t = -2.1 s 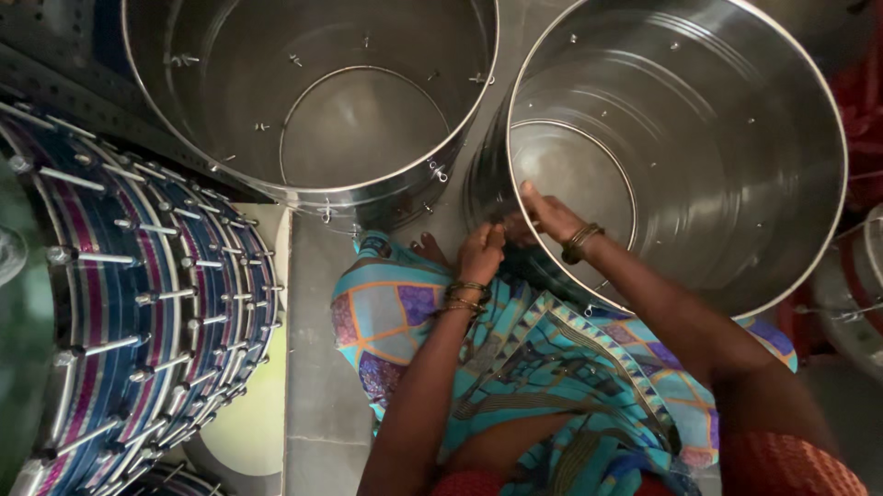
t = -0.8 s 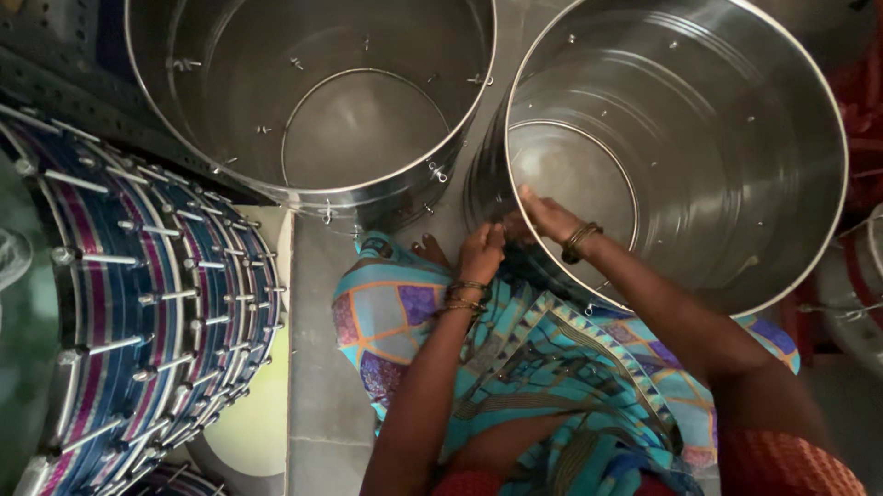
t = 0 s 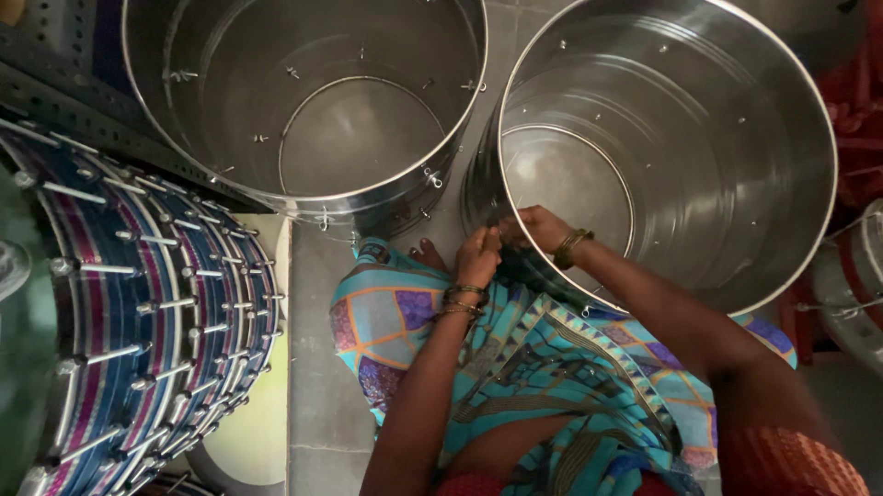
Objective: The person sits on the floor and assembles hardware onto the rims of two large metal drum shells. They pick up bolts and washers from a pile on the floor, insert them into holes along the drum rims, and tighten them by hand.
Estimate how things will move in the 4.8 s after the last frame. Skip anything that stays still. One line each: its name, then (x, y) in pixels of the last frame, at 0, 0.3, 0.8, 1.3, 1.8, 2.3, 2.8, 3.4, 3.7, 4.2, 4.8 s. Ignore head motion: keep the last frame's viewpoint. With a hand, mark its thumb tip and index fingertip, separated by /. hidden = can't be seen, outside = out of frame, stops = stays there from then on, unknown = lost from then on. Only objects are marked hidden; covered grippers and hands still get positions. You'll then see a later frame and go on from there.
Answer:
large steel drum shell: (648, 163) (648, 163) (648, 163) (648, 163) (648, 163) (648, 163) (648, 163) (672, 185) (685, 198) (681, 190) (670, 162)
left hand: (494, 228)/(497, 244) (495, 229)/(496, 244) (493, 228)/(496, 243) (492, 225)/(499, 240) (493, 227)/(498, 243) (494, 228)/(497, 243) (494, 233)/(497, 246) (480, 227)/(497, 254) (471, 237)/(485, 258) (448, 261)/(453, 257) (370, 317)/(374, 325)
right hand: (504, 224)/(501, 234) (505, 230)/(512, 234) (501, 224)/(500, 232) (510, 237)/(499, 233) (506, 232)/(508, 242) (504, 228)/(504, 237) (507, 231)/(509, 240) (515, 236)/(531, 217) (533, 224)/(551, 224) (562, 272)/(583, 262) (639, 282)/(657, 283)

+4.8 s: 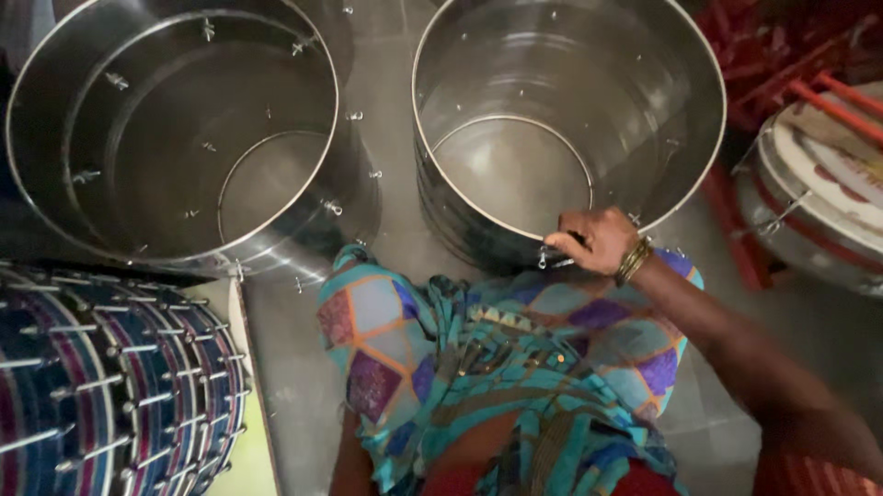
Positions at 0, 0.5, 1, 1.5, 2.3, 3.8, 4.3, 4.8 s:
large steel drum shell: (559, 124) (560, 126) (556, 128) (558, 144) (542, 134) (480, 129) (505, 141) (515, 149)
left hand: (339, 347)/(346, 354) (352, 360)/(357, 367) (361, 357)/(365, 364) (361, 351)/(364, 357) (453, 239)/(426, 174) (552, 261)/(516, 260) (565, 264)/(538, 258) (559, 275)/(541, 270)
right hand: (549, 239)/(570, 236) (538, 248)/(563, 242) (535, 248)/(556, 243) (536, 269)/(558, 258) (532, 249)/(556, 252) (697, 268)/(681, 270) (591, 315)/(593, 310) (582, 315)/(587, 309)

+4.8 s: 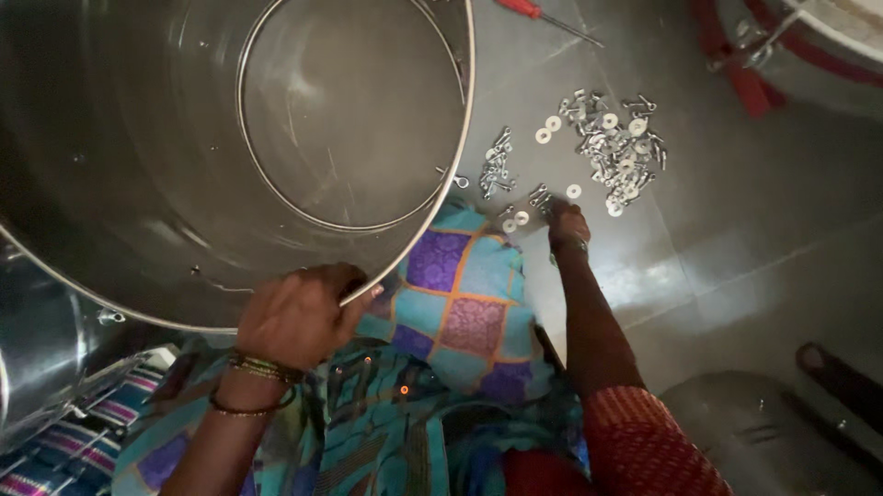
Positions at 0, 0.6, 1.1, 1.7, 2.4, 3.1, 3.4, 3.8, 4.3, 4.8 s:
large steel drum shell: (235, 145) (235, 157) (237, 159) (247, 160) (244, 165) (242, 158) (247, 156) (245, 157) (250, 160) (224, 135)
left hand: (372, 291)/(358, 282) (361, 297)/(351, 286) (359, 296)/(353, 283) (376, 294)/(359, 284) (372, 294)/(359, 280) (373, 297)/(361, 282) (375, 296)/(364, 279) (381, 282)/(365, 274) (382, 289)/(366, 277) (403, 282)/(367, 255)
right hand: (550, 216)/(556, 207) (566, 187)/(574, 180) (559, 197)/(570, 194) (545, 220)/(543, 215) (539, 215)/(543, 213) (533, 211)/(541, 225) (530, 209)/(539, 219) (534, 213)/(533, 212) (513, 234)/(531, 229) (562, 195)/(562, 195)

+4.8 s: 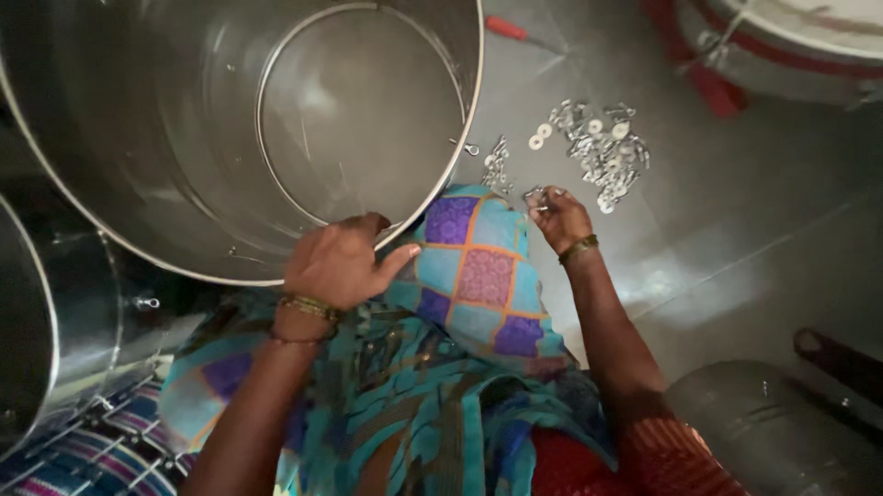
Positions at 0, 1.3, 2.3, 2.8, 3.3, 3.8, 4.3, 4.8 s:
large steel drum shell: (255, 124) (329, 149) (329, 149) (329, 149) (329, 149) (329, 149) (329, 149) (316, 146)
metal eye bolt: (539, 205) (379, 314) (405, 299) (386, 277) (397, 281) (405, 286) (407, 272) (392, 243)
flat metal washer: hidden (399, 286) (419, 276) (411, 280) (404, 285) (409, 287) hidden hidden
left hand: (414, 248)/(380, 229) (382, 334)/(357, 325) (400, 313)/(382, 300) (374, 275)/(376, 265) (388, 281)/(394, 276) (397, 292)/(399, 295) (396, 276)/(403, 279) (382, 254)/(392, 251)
right hand: (549, 191)/(548, 191) (407, 276)/(394, 282) (426, 268)/(417, 270) (415, 283)/(412, 272) (408, 286)/(410, 274) (414, 287)/(412, 278) (429, 259)/(426, 252) (384, 226)/(394, 196)

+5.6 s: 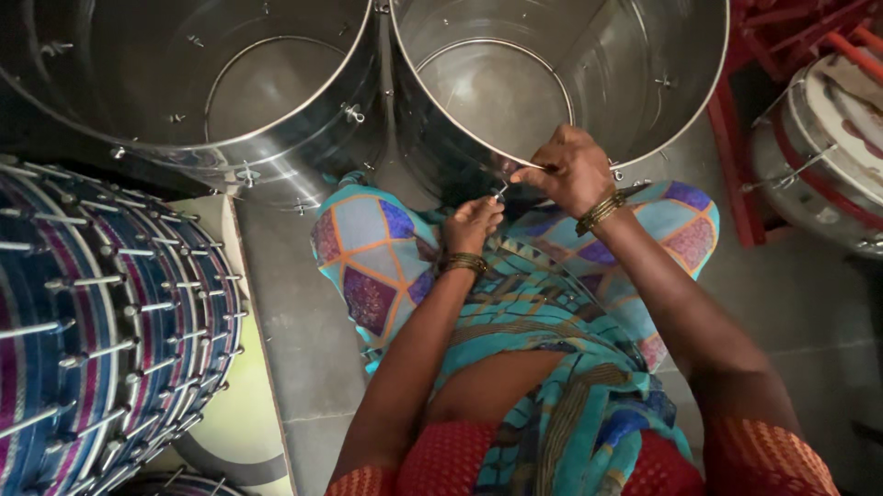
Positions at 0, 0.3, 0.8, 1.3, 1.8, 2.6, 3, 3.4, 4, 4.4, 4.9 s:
large steel drum shell: (552, 85) (541, 87) (537, 68) stops
left hand: (491, 200)/(493, 202) (491, 204)/(494, 203) (496, 208)/(500, 212) (492, 206)/(502, 219) (492, 204)/(503, 219) (494, 207)/(502, 220) (496, 207)/(502, 220) (496, 209)/(503, 219) (496, 210)/(503, 222) (496, 210)/(502, 216) (494, 205)/(506, 225)
right hand: (516, 180)/(534, 165) (507, 187)/(524, 170) (524, 154)/(520, 152) (498, 188)/(500, 176) (495, 201)/(491, 191) stops

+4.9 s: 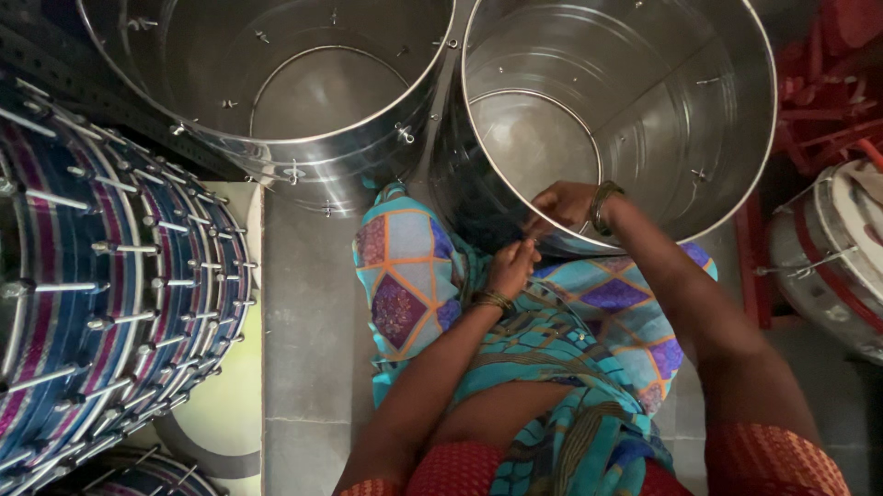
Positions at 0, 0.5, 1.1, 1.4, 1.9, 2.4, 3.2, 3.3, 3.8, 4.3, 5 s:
right hand: (535, 234)/(529, 225) (532, 238)/(528, 229) (537, 235)/(530, 227) (536, 232)/(527, 229) (535, 239)/(528, 231) (524, 228)/(528, 230) (520, 193)/(527, 219) (520, 194)/(526, 210) (519, 193)/(522, 206) (519, 194)/(522, 216) (529, 238)/(529, 232)

